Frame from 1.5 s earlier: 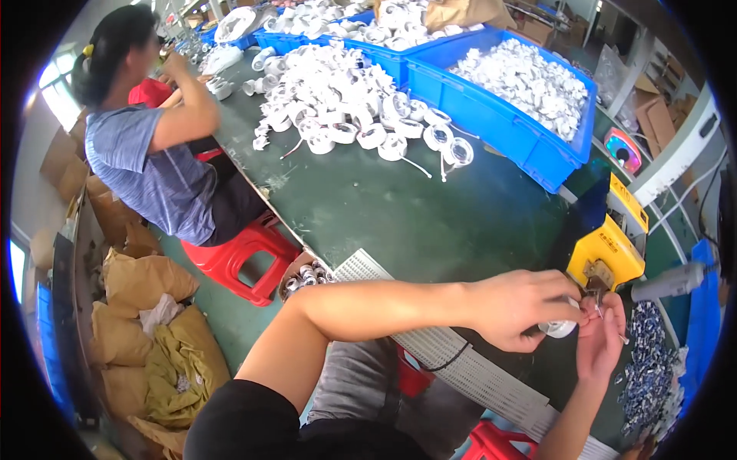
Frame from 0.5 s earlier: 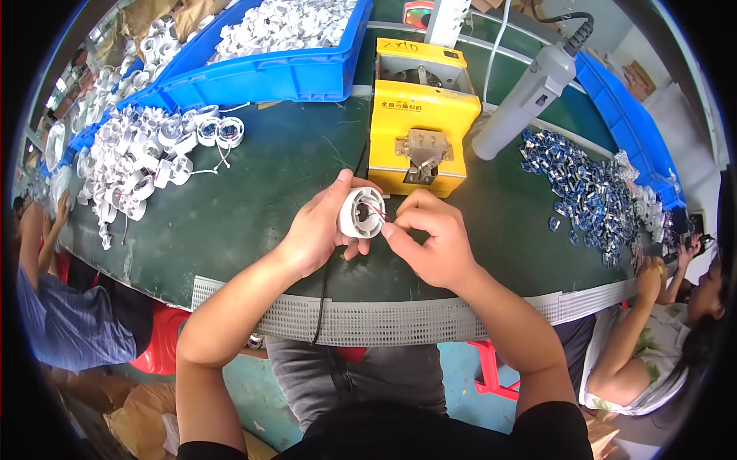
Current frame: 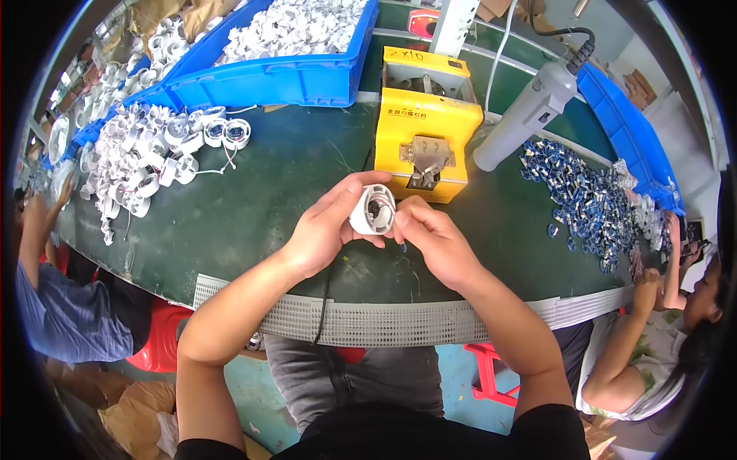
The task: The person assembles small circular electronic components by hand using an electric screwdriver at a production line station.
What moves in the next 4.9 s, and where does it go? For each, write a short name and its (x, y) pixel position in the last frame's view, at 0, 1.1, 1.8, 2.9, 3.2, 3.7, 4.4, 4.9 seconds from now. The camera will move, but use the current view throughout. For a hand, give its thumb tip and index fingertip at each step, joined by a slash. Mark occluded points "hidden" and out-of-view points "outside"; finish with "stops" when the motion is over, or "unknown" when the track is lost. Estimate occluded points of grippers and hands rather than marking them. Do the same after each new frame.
grey electric screwdriver: (526, 116) (526, 116) (526, 116) (526, 116) (526, 116) (526, 116) (526, 85) (500, 143)
white round housing with wired circuit board: (373, 209) (373, 199) (380, 206) (397, 213) (410, 206) (395, 225) (384, 222) (386, 222)
left hand: (354, 177)/(388, 179) (362, 199)/(385, 182) (360, 204)/(364, 148) (356, 193)/(344, 139) (343, 182)/(365, 174) (391, 227)/(399, 190) (385, 216)/(393, 208) (384, 212)/(390, 209)
right hand: (397, 218)/(394, 236) (429, 201)/(426, 186) (413, 234)/(414, 212) (403, 218)/(409, 186) (417, 211)/(422, 179) (410, 214)/(413, 200) (471, 85)/(491, 64) (434, 147)/(457, 116)

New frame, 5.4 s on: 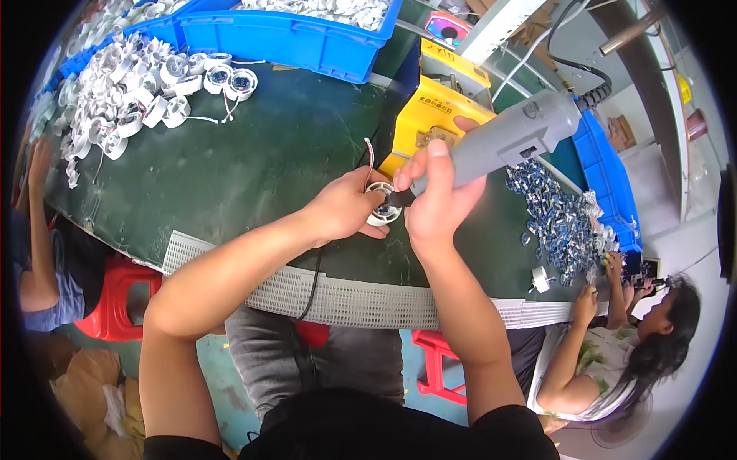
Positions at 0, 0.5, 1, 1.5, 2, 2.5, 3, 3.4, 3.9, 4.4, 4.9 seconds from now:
grey electric screwdriver: (495, 145) (480, 142) (538, 126) (538, 126) (538, 126) (538, 126) (538, 126) (538, 126) (538, 126) (538, 126) (562, 119)
white round housing with wired circuit board: (381, 204) (381, 205) (319, 141) (252, 75) stops
white round housing with wired circuit board: (540, 279) (540, 279) (540, 281) (415, 214) (391, 202) (381, 184) (387, 179) (395, 173) (400, 188) (382, 194) (378, 205)
left hand: (384, 192)/(388, 192) (384, 191)/(389, 188) (279, 91)/(263, 45) (413, 226)/(431, 189) (383, 230)/(426, 171) (374, 144)/(404, 159) (375, 148)/(400, 152) (379, 156)/(400, 141) (391, 179)/(416, 152) (392, 195)/(399, 177) (387, 202)/(394, 193)
right hand: (435, 143)/(453, 119) (420, 156)/(440, 126) (527, 281)/(544, 271) (399, 249)/(425, 232) (418, 195)/(414, 183) (400, 213)/(407, 215) (405, 200)/(422, 175) (415, 194)/(417, 178) (400, 199)/(413, 175) (468, 168)/(491, 157) (515, 100)/(537, 89)

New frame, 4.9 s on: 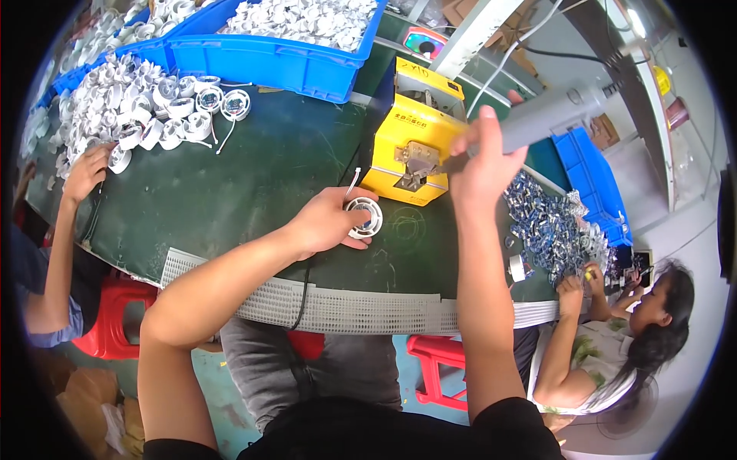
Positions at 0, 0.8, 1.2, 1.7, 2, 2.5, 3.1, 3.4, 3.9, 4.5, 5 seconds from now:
grey electric screwdriver: (530, 123) (474, 156) (465, 156) (452, 150) (512, 133) stops
white round housing with wired circuit board: (362, 217) (361, 214) (361, 214) (360, 212) (271, 125) (234, 128) stops
white round housing with wired circuit board: (517, 268) (517, 268) (517, 268) (517, 268) (517, 268) (449, 253) (377, 220) (370, 213) (355, 202) (360, 193) (372, 201)
left hand: (369, 215)/(376, 206) (367, 206)/(370, 203) (366, 206)/(370, 203) (367, 202)/(371, 196) (280, 140)/(278, 119) (396, 221)/(407, 217) (368, 252)/(396, 211) (369, 239)/(386, 198) (344, 166)/(373, 188) (349, 163)/(373, 173) (362, 181)/(386, 174)
right hand: (484, 109)/(506, 96) (405, 159)/(430, 131) (399, 159)/(422, 132) (379, 165)/(406, 137) (474, 233)/(499, 207) (442, 271)/(463, 263) (404, 213)/(394, 204) (396, 213)/(391, 201) (379, 233)/(388, 227) (393, 212)/(398, 194) (388, 208)/(387, 191)

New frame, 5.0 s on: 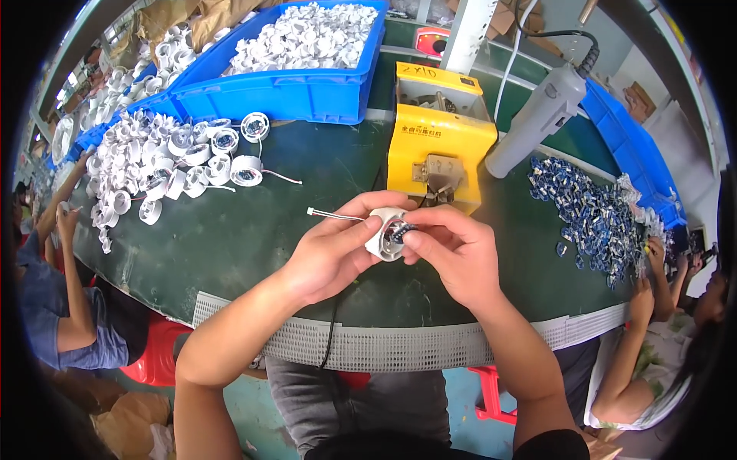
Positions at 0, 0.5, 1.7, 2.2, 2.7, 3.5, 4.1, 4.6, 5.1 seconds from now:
grey electric screwdriver: (536, 122) (536, 122) (578, 122) (531, 97) (535, 109) (490, 160) (438, 159) (494, 187) (504, 167)
white round housing with wired circuit board: (387, 233) (390, 235) (395, 251) (392, 251) (390, 244) (388, 243) (389, 242) (382, 240) (358, 215)
left hand: (374, 212)/(403, 198) (377, 219)/(405, 195) (398, 248)/(413, 228) (394, 247)/(411, 229) (390, 238)/(406, 223) (389, 233)/(406, 222) (389, 234)/(404, 227) (388, 230)/(397, 220) (365, 212)/(371, 191)
right hand: (409, 238)/(405, 218) (400, 246)/(399, 225) (523, 122)/(536, 111) (470, 102)/(481, 95) (476, 104)/(488, 93) (423, 168)/(438, 139) (380, 179)/(400, 152) (428, 195)/(445, 159) (441, 183)/(452, 153)

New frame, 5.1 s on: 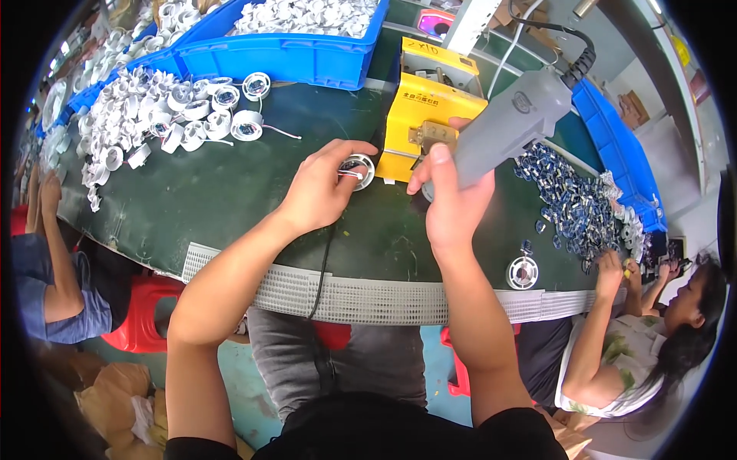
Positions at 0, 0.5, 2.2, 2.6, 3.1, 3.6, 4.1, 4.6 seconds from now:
grey electric screwdriver: (499, 132) (529, 104) stops
white round housing with wired circuit board: (356, 171) (236, 105) (254, 101) stops
white round housing with wired circuit board: (522, 273) hidden (389, 182) (391, 181) (390, 187) (387, 172) (387, 172) (400, 193)
left hand: (362, 170)/(370, 151) (265, 106)/(234, 72) (393, 218)/(401, 165) (368, 161)/(399, 161) (382, 185)/(401, 175) (376, 178)/(392, 161) (375, 182)/(389, 148) (384, 195)/(399, 145)
right hand: (440, 144)/(451, 121) (484, 245)/(511, 206) (438, 184)/(426, 192) (415, 194)/(409, 207) (397, 204)/(402, 188) (426, 195)/(428, 179) (421, 200)/(418, 187) (401, 208)/(408, 188)

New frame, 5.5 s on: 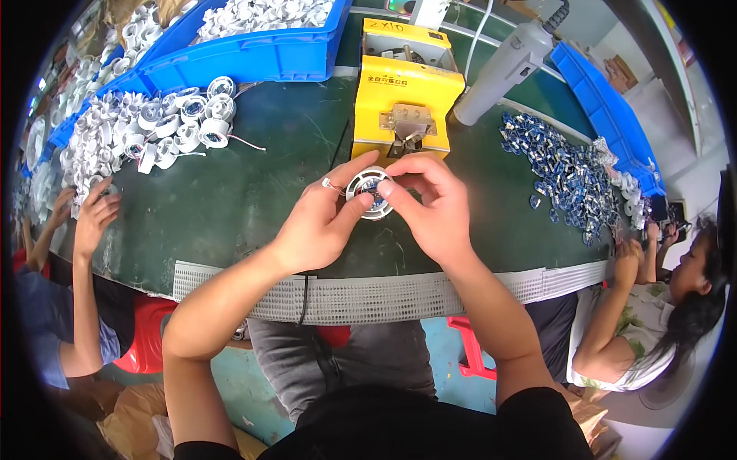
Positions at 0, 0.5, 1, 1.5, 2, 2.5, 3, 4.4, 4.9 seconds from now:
grey electric screwdriver: (502, 74) (502, 74) (502, 74) (502, 74) (520, 48) (487, 81) (432, 101) (527, 114) (527, 114)
white round housing with wired circuit board: (372, 193) (349, 175) (355, 179) (353, 187) (357, 195) (355, 197) (352, 197) (193, 140) (193, 140)
white round housing with wired circuit board: hidden hidden (539, 222) (539, 222) (539, 222) (539, 222) (539, 222) (383, 208) (378, 176)
left hand: (366, 197)/(372, 159) (350, 186)/(356, 143) (348, 187)/(363, 145) (358, 186)/(364, 162) (364, 193)/(376, 176) (363, 190)/(374, 179) (362, 189)/(377, 180) (377, 245)/(402, 187) (360, 210)/(385, 197)
right hand: (386, 186)/(390, 169) (428, 246)/(378, 180) (401, 271)/(373, 187) (448, 176)/(483, 141) (463, 52)/(488, 36) (424, 89)/(449, 62) (374, 124)/(393, 87) (361, 267)/(386, 191) (387, 168)/(370, 167)

